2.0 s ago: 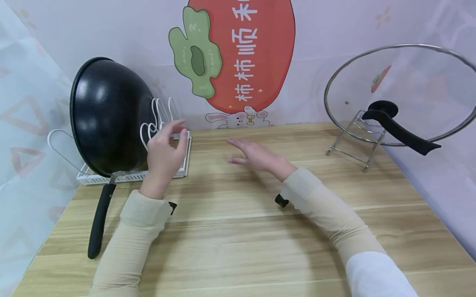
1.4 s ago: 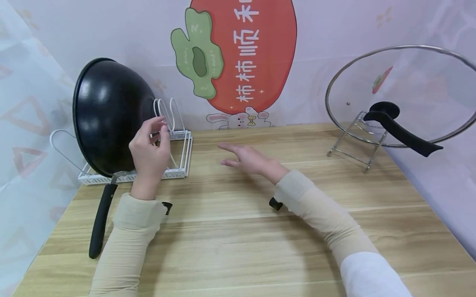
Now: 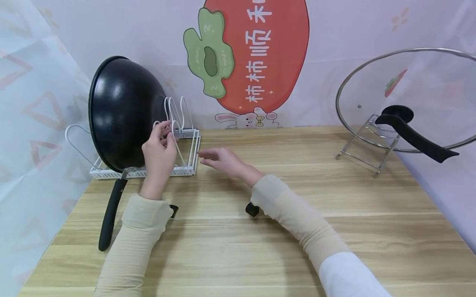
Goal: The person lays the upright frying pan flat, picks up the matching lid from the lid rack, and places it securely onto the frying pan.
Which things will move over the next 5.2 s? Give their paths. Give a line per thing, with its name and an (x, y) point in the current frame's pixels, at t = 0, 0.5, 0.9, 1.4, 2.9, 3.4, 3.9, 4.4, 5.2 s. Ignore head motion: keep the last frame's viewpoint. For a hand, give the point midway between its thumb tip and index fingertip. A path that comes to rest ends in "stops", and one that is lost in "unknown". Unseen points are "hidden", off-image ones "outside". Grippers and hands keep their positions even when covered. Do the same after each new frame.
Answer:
black frying pan: (127, 116) (127, 116) (127, 116) (127, 116) (127, 116) (127, 115) (128, 114) (132, 114) (138, 115)
left hand: (170, 126) (170, 128) (172, 127) (170, 126) (172, 126) (172, 126) (173, 125) (177, 125) (184, 124)
right hand: (198, 158) (186, 158) (185, 156) (180, 157) (179, 158) (180, 158) (181, 156) (185, 155) (191, 155)

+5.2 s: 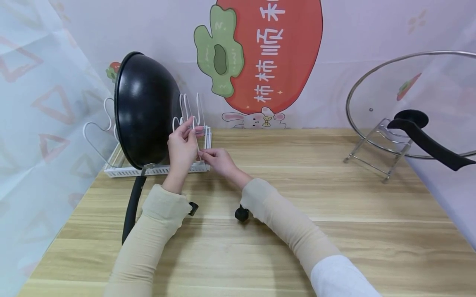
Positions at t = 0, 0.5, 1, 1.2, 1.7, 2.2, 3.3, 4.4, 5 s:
black frying pan: (147, 111) (151, 113) (155, 112) (156, 113) (159, 113) (163, 113) (171, 113) (178, 113) (181, 113)
white wire pan rack: (160, 153) (162, 154) (165, 154) (165, 154) (167, 155) (169, 154) (175, 153) (179, 152) (181, 152)
left hand: (192, 122) (197, 122) (201, 121) (202, 122) (205, 122) (208, 121) (217, 119) (223, 118) (226, 118)
right hand: (197, 153) (201, 153) (205, 153) (206, 153) (209, 152) (212, 152) (220, 150) (226, 150) (228, 150)

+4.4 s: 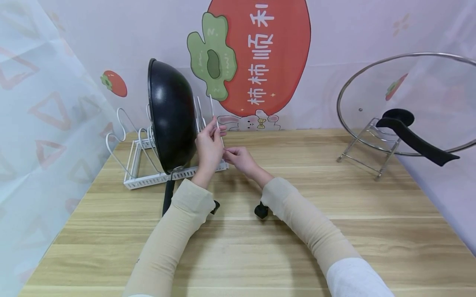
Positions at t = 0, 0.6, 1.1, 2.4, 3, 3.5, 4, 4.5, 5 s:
black frying pan: (173, 116) (176, 116) (179, 116) (188, 116) stops
white wire pan rack: (175, 155) (177, 155) (179, 154) (183, 154) stops
left hand: (217, 121) (220, 120) (223, 119) (229, 118) (230, 117) (231, 116) (231, 116) (232, 119) (232, 122)
right hand: (221, 152) (223, 152) (226, 150) (231, 148) stops

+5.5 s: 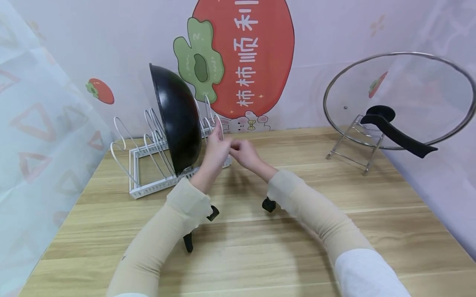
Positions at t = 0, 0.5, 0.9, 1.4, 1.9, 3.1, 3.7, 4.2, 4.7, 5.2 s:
left hand: (224, 127) (226, 133) (232, 139) (235, 154) (220, 169) (182, 181) (176, 185) (183, 188) (190, 195) (187, 196)
right hand: (224, 148) (229, 147) (233, 149) (231, 159) (224, 170) (203, 200) (196, 209) (192, 219) (182, 226) (179, 227)

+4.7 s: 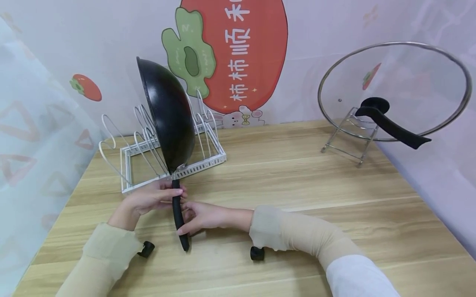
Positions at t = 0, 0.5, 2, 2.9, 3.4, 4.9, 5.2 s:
black frying pan: (170, 116) (169, 115) (166, 114) (163, 109) (158, 104) (146, 79) (144, 72)
left hand: (184, 194) (181, 194) (187, 195) (188, 190) (189, 188) (190, 177) (191, 174)
right hand: (176, 225) (173, 226) (182, 228) (184, 222) (185, 217) (189, 207) (191, 203)

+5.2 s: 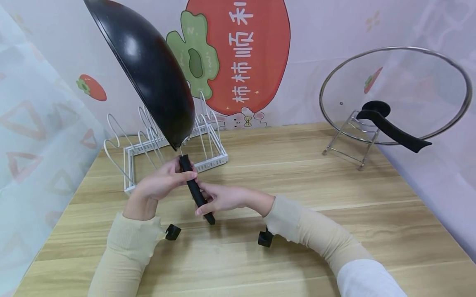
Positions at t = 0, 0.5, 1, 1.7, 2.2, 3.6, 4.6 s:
black frying pan: (150, 73) (150, 68) (153, 63) (157, 57) (170, 55) (191, 46) (211, 44)
left hand: (194, 174) (194, 170) (197, 163) (200, 159) (205, 157) (218, 150) (228, 147)
right hand: (193, 202) (194, 200) (196, 197) (199, 193) (202, 186) (213, 181) (221, 182)

